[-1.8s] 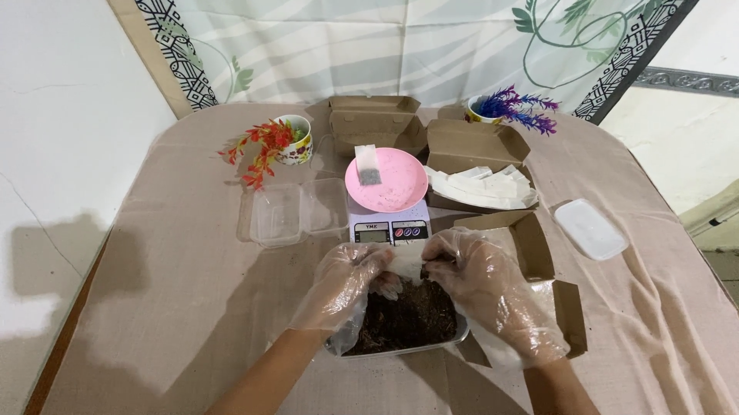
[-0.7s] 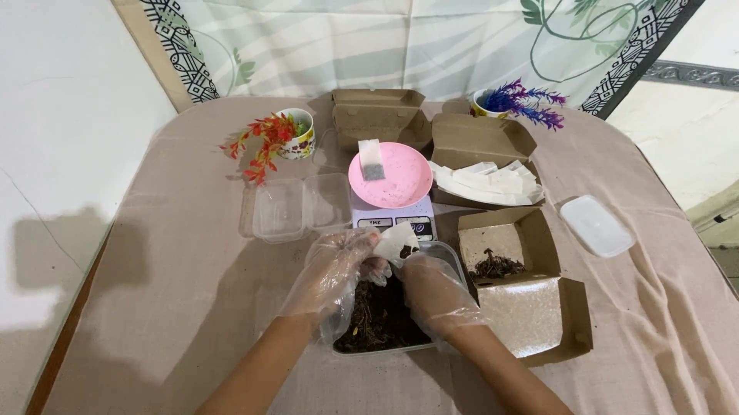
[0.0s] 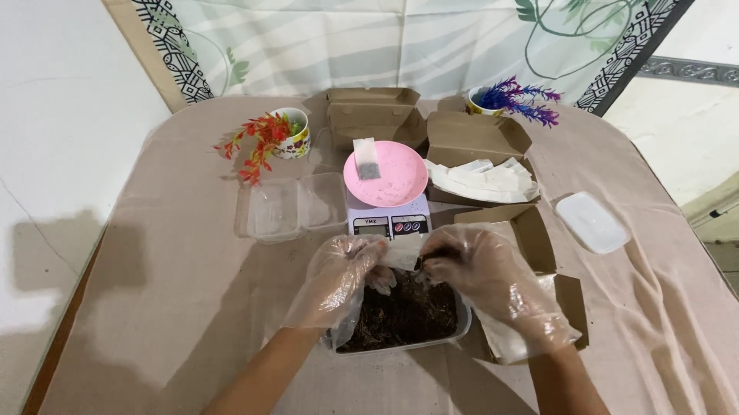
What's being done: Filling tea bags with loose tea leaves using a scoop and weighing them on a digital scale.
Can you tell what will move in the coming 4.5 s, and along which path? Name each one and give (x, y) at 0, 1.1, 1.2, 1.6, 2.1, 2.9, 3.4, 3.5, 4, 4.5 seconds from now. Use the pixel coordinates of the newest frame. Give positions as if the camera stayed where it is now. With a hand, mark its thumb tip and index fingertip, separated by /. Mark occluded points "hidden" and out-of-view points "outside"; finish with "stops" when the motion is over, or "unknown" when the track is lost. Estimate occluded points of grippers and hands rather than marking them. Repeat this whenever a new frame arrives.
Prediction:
white paper tea bag with tea leaves: (403, 252) (410, 262) (411, 264) (418, 269) (423, 262) (408, 253) (410, 261) (409, 259) (409, 251) (403, 239)
left hand: (391, 241)/(390, 257) (391, 251)/(395, 254) (393, 250)/(400, 253) (403, 278)/(406, 266) (413, 276)/(418, 273) (387, 243)/(405, 256) (392, 256)/(394, 257) (390, 255)/(397, 255) (383, 245)/(400, 254) (384, 236)/(386, 242)
right hand: (426, 264)/(418, 259) (431, 286)/(426, 245) (425, 287)/(415, 250) (432, 259)/(421, 253) (423, 269)/(419, 258) (435, 247)/(423, 238) (430, 252)/(421, 248) (430, 262)/(428, 246) (425, 252)/(432, 255) (429, 252)/(418, 243)

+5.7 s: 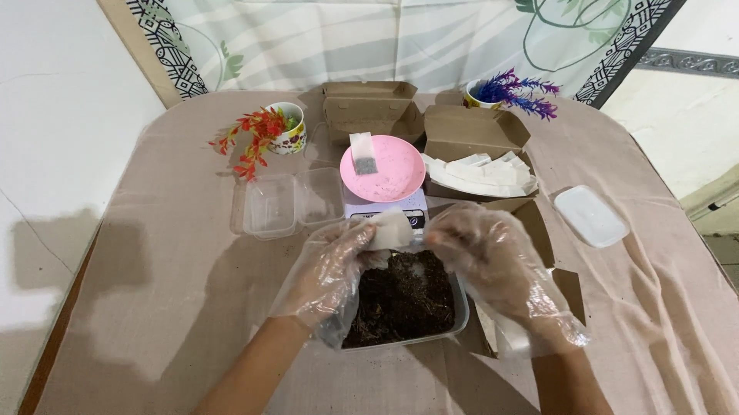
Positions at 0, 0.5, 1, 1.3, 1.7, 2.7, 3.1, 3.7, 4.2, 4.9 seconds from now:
white paper tea bag with tea leaves: (389, 231) (385, 228) (383, 230) (384, 233) (383, 232) (404, 255) (402, 254) (403, 245) (415, 242) (403, 237)
left hand: (370, 226)/(379, 223) (361, 226)/(373, 229) (362, 224)/(367, 230) (363, 225)/(369, 233) (363, 226)/(369, 233) (373, 254)/(394, 250) (377, 243)/(383, 246) (388, 240)/(398, 241) (396, 258)/(398, 255) (408, 257)/(399, 243)
right hand: (437, 244)/(428, 242) (396, 317)/(399, 281) (416, 299)/(414, 281) (404, 294)/(402, 282) (413, 279)/(402, 277) (444, 259)/(421, 253) (443, 257)/(429, 252) (410, 263)/(404, 250) (403, 257)/(413, 244) (398, 265)/(398, 251)

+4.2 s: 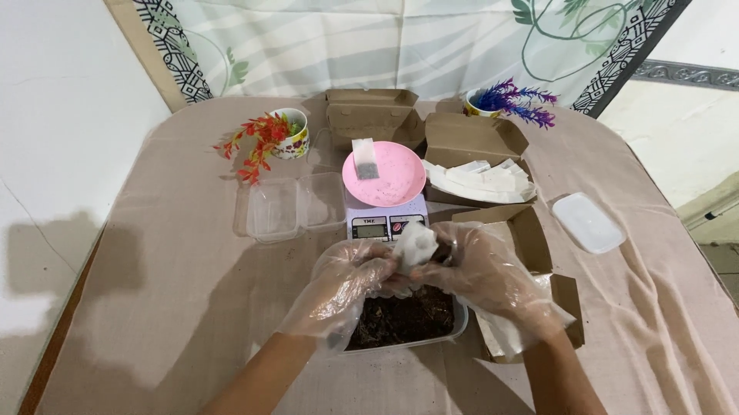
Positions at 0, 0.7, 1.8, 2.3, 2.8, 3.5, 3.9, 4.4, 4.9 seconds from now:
white paper tea bag with tea leaves: (415, 246) (403, 241) (400, 253) (401, 251) (402, 230) (386, 229) (393, 236) stops
left hand: (396, 261)/(398, 258) (408, 260)/(400, 246) (403, 243)/(388, 250) (392, 243)/(378, 259) (386, 232)/(373, 232) (401, 253)/(387, 234) (392, 243)/(381, 239) (394, 253)/(387, 240) (398, 249)/(396, 235)
right hand: (403, 260)/(413, 248) (398, 268)/(399, 254) (396, 278)/(396, 273) (394, 278)/(395, 260) (400, 252)/(395, 240) (398, 244)/(392, 244) (394, 243)/(400, 235) (398, 234)/(404, 242) (399, 232)/(393, 233)

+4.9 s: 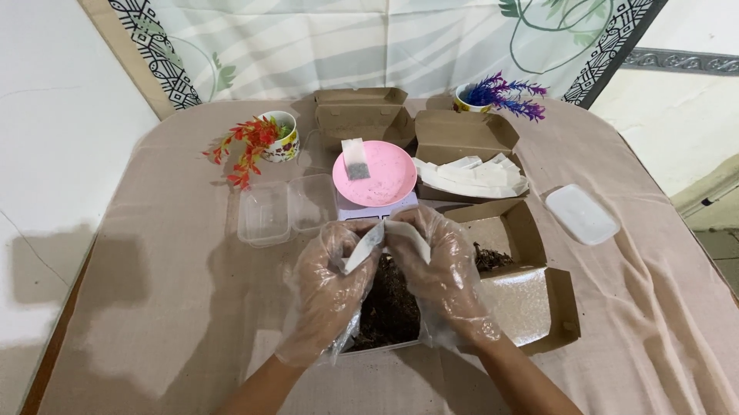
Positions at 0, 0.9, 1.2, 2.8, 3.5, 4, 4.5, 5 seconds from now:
white paper tea bag with tea leaves: (385, 236) (381, 218) (384, 223) (414, 260) (395, 274) stops
left hand: (384, 248)/(382, 233) (380, 249)/(368, 239) (385, 244)/(382, 229) (366, 237)/(359, 222) (401, 277)/(388, 277) (378, 276)/(385, 290) (380, 266)/(383, 274) (367, 251)/(356, 274)
right hand: (386, 231)/(380, 231) (385, 233)/(386, 225) (388, 223)/(389, 223) (428, 235)/(420, 262) (416, 256)/(417, 273) (400, 269)/(396, 277) (396, 265)/(392, 269) (399, 274)/(403, 275)

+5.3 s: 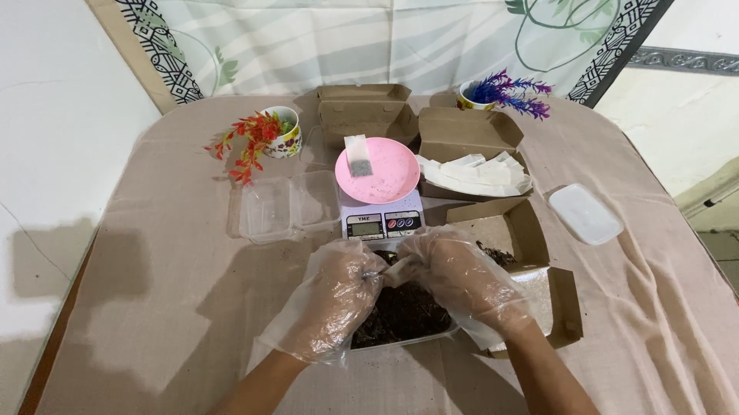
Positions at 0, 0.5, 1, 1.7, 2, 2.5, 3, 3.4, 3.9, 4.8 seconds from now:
white paper tea bag with tea leaves: (398, 272) (399, 279) (400, 240) (399, 245) (400, 241) (423, 255) (405, 270) (395, 266) (426, 249) (368, 147)
left hand: (375, 259)/(369, 280) (400, 267)/(384, 277) (400, 261)/(391, 235) (387, 259)/(390, 253) (386, 247)/(393, 246) (373, 254)/(379, 228) (399, 270)/(392, 222) (399, 280)/(407, 261) (380, 264)/(375, 279) (369, 251)/(327, 277)
right hand: (396, 273)/(393, 269) (408, 280)/(398, 283) (420, 243)/(414, 241) (404, 241)/(406, 227) (398, 249)/(400, 246) (427, 241)/(424, 238) (402, 258)/(400, 259) (403, 248)/(399, 248) (427, 245)/(421, 234) (379, 134)/(365, 145)

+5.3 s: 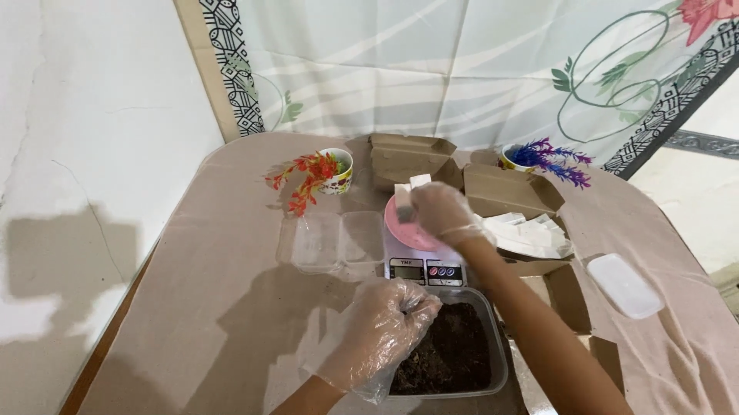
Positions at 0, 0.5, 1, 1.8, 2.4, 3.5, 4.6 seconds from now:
empty white paper tea bag: hidden hidden hidden hidden (524, 224) (461, 290) (451, 277)
left hand: (430, 299)/(398, 321) (410, 309)/(403, 308) (415, 285)/(411, 286) (439, 284)/(445, 278) (447, 295)/(441, 266) (463, 292)/(457, 313) (426, 258)/(426, 258)
right hand: (417, 206)/(421, 218) (432, 201)/(422, 214) (462, 317)/(444, 335) (504, 223)/(493, 232) (535, 214)/(544, 216) (475, 296)/(469, 278) (487, 284)/(471, 290)

